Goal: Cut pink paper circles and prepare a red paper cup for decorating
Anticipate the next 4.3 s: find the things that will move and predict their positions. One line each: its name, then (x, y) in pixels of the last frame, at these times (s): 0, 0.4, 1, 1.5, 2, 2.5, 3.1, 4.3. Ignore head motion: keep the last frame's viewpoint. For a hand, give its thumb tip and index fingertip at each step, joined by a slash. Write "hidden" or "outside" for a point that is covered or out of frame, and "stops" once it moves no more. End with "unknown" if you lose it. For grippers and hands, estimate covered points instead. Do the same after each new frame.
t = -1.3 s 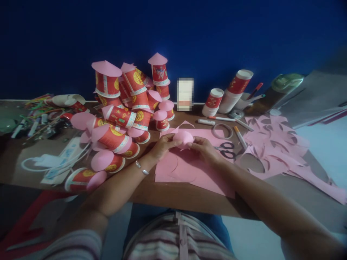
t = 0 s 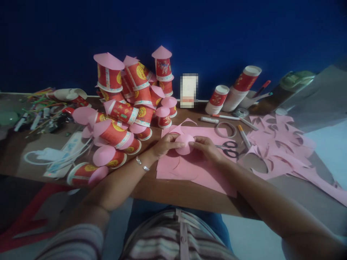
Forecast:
pink paper cone: (184, 144) (184, 144) (183, 141) (184, 138) (181, 136) (179, 137) (179, 140) (180, 145)
black-handled scissors: (227, 149) (227, 149) (227, 149) (227, 149) (227, 149) (222, 148) (222, 140) (195, 149)
left hand: (187, 144)/(188, 144) (186, 143)/(187, 143) (180, 134)/(178, 137) (179, 132)/(176, 133) (178, 133)/(176, 133) (175, 134)/(172, 133) (175, 138)/(172, 136) (176, 141)/(172, 139)

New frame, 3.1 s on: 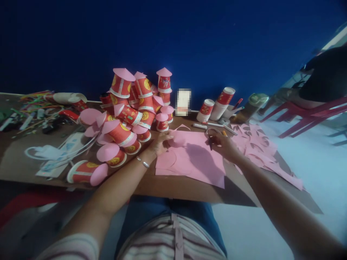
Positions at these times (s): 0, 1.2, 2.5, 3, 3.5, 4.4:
black-handled scissors: (210, 140) (190, 147) stops
right hand: (207, 144)/(204, 137) (190, 150)/(185, 151) (190, 152)/(185, 153) (190, 152)/(187, 155) (191, 152)/(186, 153) (191, 152)/(187, 156)

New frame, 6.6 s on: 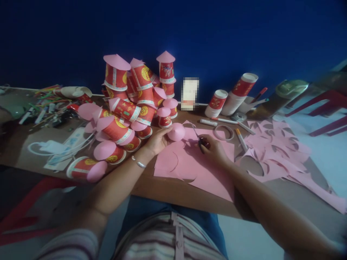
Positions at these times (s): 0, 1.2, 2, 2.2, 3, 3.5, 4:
pink paper cone: (176, 131) (174, 129) (159, 137) stops
black-handled scissors: (200, 141) (202, 140) (199, 143) (199, 143) (203, 140) (212, 148) (221, 148)
left hand: (173, 127)/(173, 126) (172, 129)/(168, 128) (156, 139)/(154, 134) (156, 143)/(155, 135) (163, 152)/(174, 149) (168, 156)/(177, 150) (189, 181)/(195, 165)
right hand: (199, 144)/(197, 138) (200, 143)/(198, 137) (197, 147)/(194, 140) (197, 147)/(194, 141) (200, 144)/(199, 135) (216, 152)/(211, 146) (228, 153)/(222, 148)

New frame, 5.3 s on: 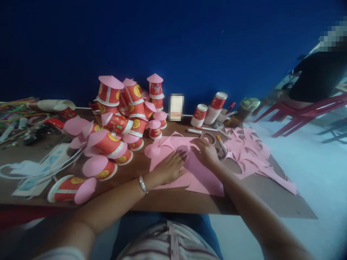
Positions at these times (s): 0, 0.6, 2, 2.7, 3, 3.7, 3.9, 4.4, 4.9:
red paper cup: (200, 114) (200, 114) (198, 110) (197, 111) (182, 148) (185, 144) (191, 139) (195, 132) hidden
red paper cup: hidden hidden hidden hidden hidden (178, 157) (181, 154) (176, 147) (179, 149)
left hand: (187, 172)/(189, 156) (187, 171)/(188, 157) (186, 170)/(188, 156) (182, 163)/(176, 141) (186, 162)/(176, 140) (184, 160)/(179, 150) (184, 161)/(178, 147) (181, 157)/(172, 142) (182, 159)/(174, 141)
right hand: (193, 146)/(189, 144) (188, 152)/(185, 150) (198, 104)/(199, 100) (201, 107)/(201, 98) (185, 143)/(182, 135) (183, 145)/(183, 141) (191, 140)/(187, 136) (193, 137)/(187, 133) unknown

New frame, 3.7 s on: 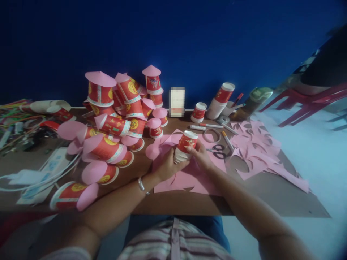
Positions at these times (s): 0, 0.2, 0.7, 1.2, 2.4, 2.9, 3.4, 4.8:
red paper cup: (188, 143) (194, 137) (198, 129) hidden (216, 140) (219, 142) (181, 157) (178, 155)
red paper cup: (181, 156) (183, 153) (178, 146) (182, 148) (201, 110) stops
left hand: (187, 161)/(182, 149) (187, 162)/(180, 147) (184, 158)/(174, 142) (185, 160)/(176, 141) (183, 163)/(187, 156) (186, 165)/(188, 160) (182, 158)/(184, 151) (185, 164)/(184, 154)
right hand: (186, 146)/(185, 141) (195, 141)/(190, 135) (197, 137)/(190, 131) unknown

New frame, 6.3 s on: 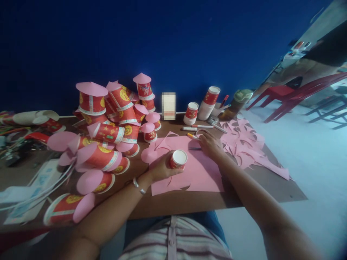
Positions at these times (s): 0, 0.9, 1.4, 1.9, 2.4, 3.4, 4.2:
red paper cup: (178, 160) (174, 162) (175, 166) (175, 166) (175, 166) (170, 153) (168, 152)
white marker with red end: (204, 126) (193, 136) (183, 142) (193, 140) (194, 140) (195, 157) (189, 171)
red marker cap: hidden (182, 132) (169, 148) (171, 146) (172, 145) (178, 139) (178, 139)
left hand: (183, 171)/(180, 156) (172, 155)/(177, 148) (167, 148)/(171, 151) (170, 152)/(175, 147) (171, 152)/(168, 140) (169, 150)/(173, 148) (169, 150)/(170, 147)
right hand: (198, 140)/(198, 139) (197, 137)/(195, 137) (189, 139)/(188, 141) (196, 137)/(198, 141) (196, 138)/(197, 141) (189, 158)/(191, 157) (185, 171)/(179, 169)

